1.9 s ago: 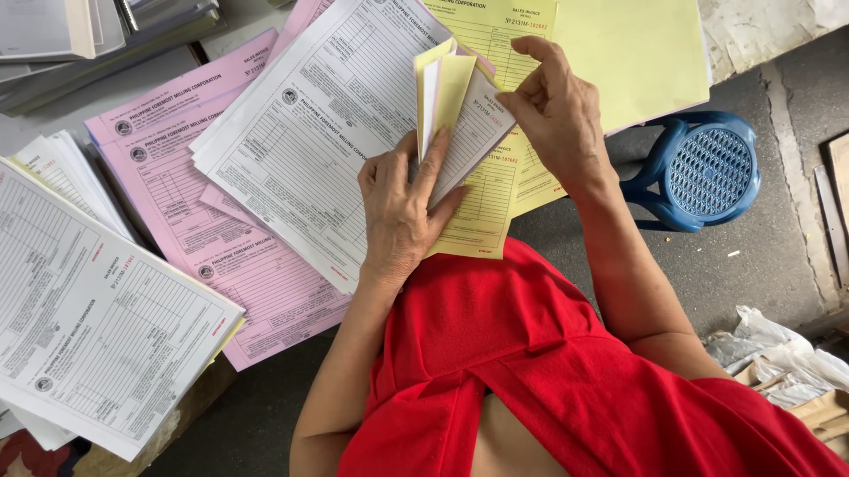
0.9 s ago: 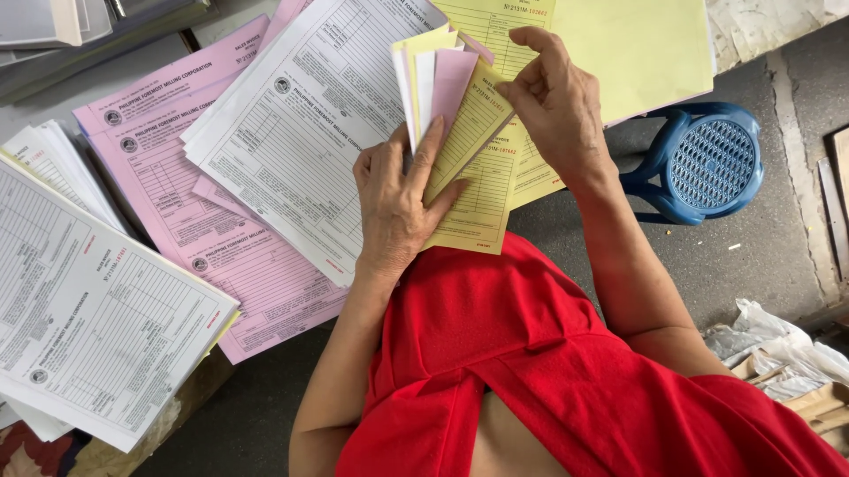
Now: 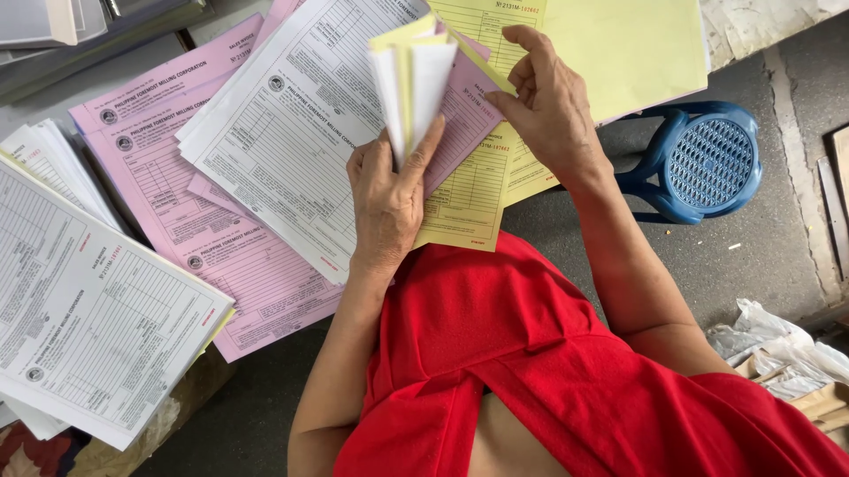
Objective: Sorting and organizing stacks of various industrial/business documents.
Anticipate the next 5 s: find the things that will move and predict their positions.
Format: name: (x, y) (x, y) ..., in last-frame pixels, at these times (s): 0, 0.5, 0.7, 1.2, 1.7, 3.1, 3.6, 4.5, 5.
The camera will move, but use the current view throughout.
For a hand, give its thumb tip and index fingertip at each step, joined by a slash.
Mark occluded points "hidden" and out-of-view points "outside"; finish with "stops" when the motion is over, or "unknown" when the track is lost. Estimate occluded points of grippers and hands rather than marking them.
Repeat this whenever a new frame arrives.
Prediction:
left hand: (428, 164)/(434, 128) (425, 161)/(426, 122) (458, 181)/(436, 124) (423, 160)/(430, 124) (419, 157)/(415, 117) (459, 182)/(433, 125) (455, 181)/(429, 124) (433, 167)/(432, 126) (424, 162)/(427, 125)
right hand: (497, 85)/(509, 35) (497, 87)/(510, 36) (501, 85)/(508, 45) (515, 70)/(508, 47) (503, 75)/(509, 35) (498, 81)/(506, 40) (497, 80)/(505, 40) stops

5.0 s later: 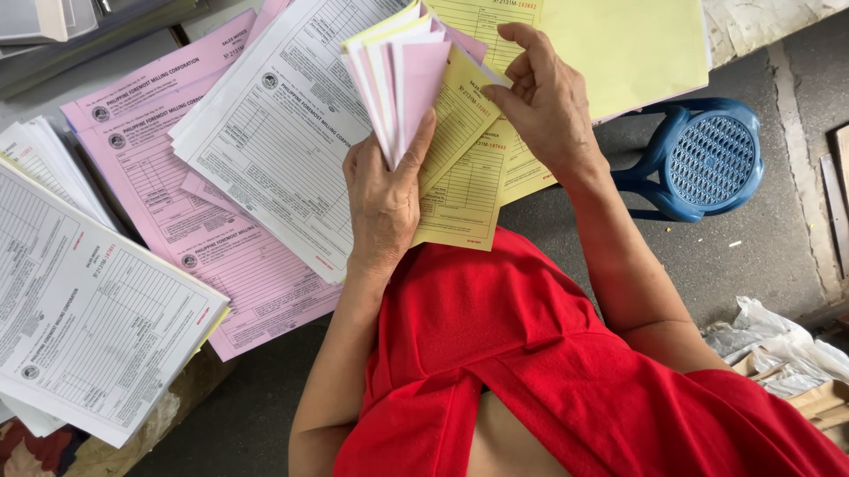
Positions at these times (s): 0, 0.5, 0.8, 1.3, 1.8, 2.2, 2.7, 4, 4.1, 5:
left hand: (425, 159)/(428, 121) (454, 179)/(427, 124) (441, 171)/(425, 123) (464, 181)/(430, 123) (451, 169)/(433, 129) (458, 179)/(438, 133) (462, 174)/(439, 121) (428, 159)/(430, 123) stops
right hand: (493, 78)/(505, 32) (495, 76)/(501, 39) (482, 80)/(494, 42) (511, 77)/(525, 27) (515, 69)/(514, 39) (504, 74)/(517, 36) (511, 73)/(523, 31) (519, 68)/(526, 32) (509, 74)/(521, 32) (510, 69)/(519, 31)

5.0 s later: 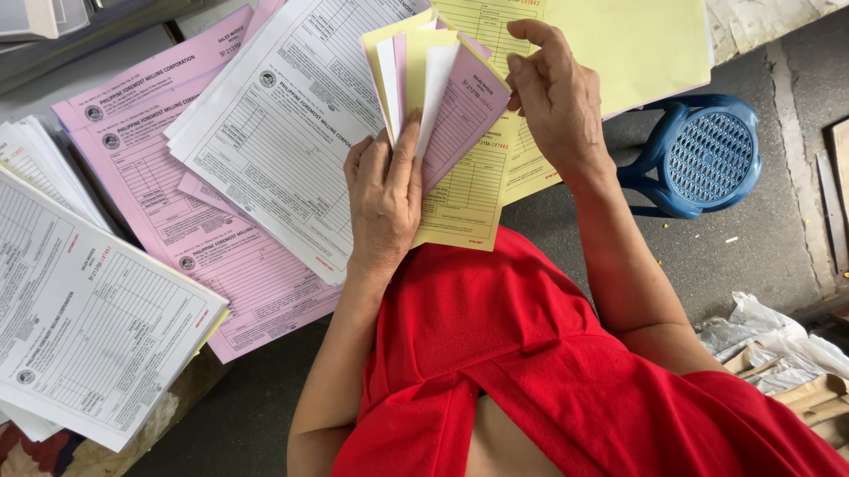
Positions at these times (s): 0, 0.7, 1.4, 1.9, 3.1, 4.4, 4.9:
left hand: (423, 159)/(415, 119) (422, 157)/(424, 120) (452, 177)/(428, 122) (454, 180)/(432, 123) (428, 161)/(426, 118) (451, 171)/(426, 116) (428, 158)/(430, 119)

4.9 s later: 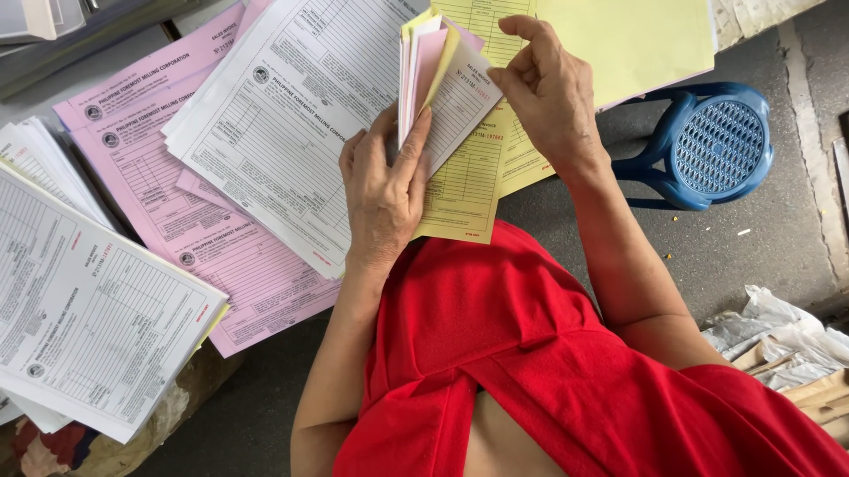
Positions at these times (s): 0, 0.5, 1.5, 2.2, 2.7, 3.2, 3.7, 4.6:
bunch of white, pink and yellow forms: (333, 117) (337, 116) (345, 111) (262, 95) (550, 33) (609, 25) (617, 21) (617, 21)
left hand: (423, 156)/(423, 117) (417, 154)/(416, 117) (394, 156)/(373, 114) (283, 151)/(241, 103) (373, 16)/outside (433, 82)/(431, 29) (436, 166)/(414, 111) (450, 152)/(429, 108)
right hand: (494, 70)/(504, 27) (492, 71)/(501, 32) (479, 67)/(480, 23) (371, 123)/(362, 74) (642, 1)/outside (633, 44)/(654, 24) (594, 51)/(633, 17) (514, 130)/(455, 97)

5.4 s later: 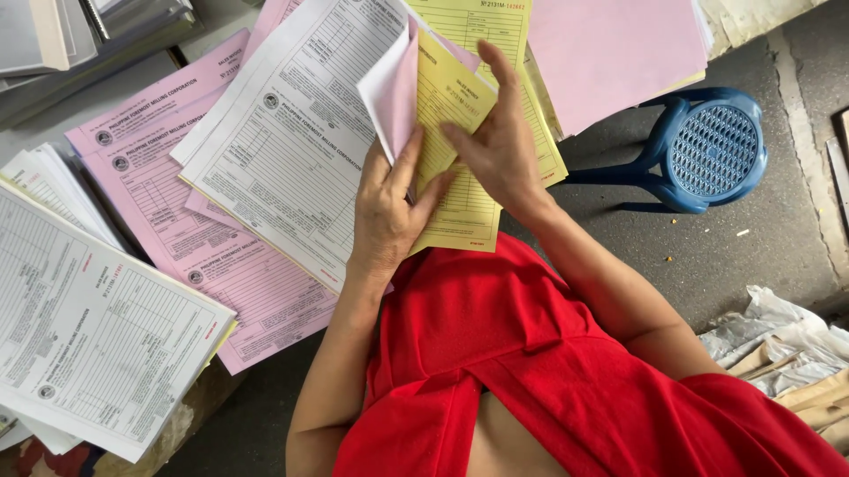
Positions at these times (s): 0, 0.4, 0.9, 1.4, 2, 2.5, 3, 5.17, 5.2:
yellow invoice sheet: (444, 113) (522, 76) (783, 28) (614, 24) (664, 24) hidden hidden hidden hidden
white and pink form pair: (332, 133) (339, 86) (195, 64) (194, 81) (520, 41) (603, 32) (562, 37) stops
white and pink form pair: hidden (297, 120) (297, 120) (297, 120) (297, 120) (297, 120) (297, 120) (356, 65) (361, 53)
left hand: (443, 175)/(421, 133) (366, 163)/(364, 118) (262, 170)/(227, 121) (245, 164)/(200, 114) outside (392, 117)/(391, 72) (430, 174)/(402, 124) (378, 146)/(376, 96) (380, 143)/(373, 91)
right hand: (450, 124)/(492, 49) (653, 12)/outside outside outside (608, 17)/outside (646, 0)/outside unknown

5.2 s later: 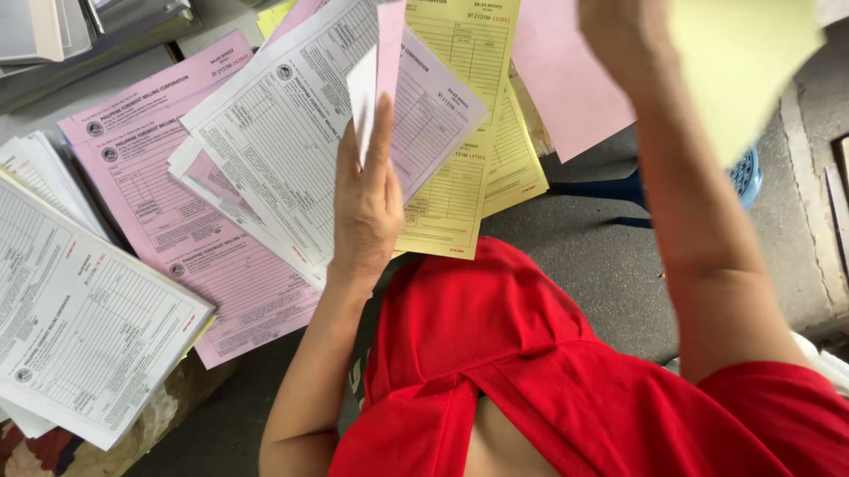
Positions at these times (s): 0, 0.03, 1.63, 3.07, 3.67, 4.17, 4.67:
white and pink form pair: (371, 86) (378, 75) (593, 69) (593, 69) (593, 69) (593, 69) hidden
yellow invoice sheet: hidden hidden hidden (438, 116) (555, 83) (628, 62) (615, 61)
white and pink form pair: (312, 139) (312, 139) (312, 139) (323, 142) (378, 101) (278, 92) (486, 45)
left hand: (386, 161)/(389, 114) (389, 158)/(386, 110) (450, 179)/(421, 130) (410, 152)/(395, 118) (379, 155)/(384, 112) (276, 119)/(249, 54) outside

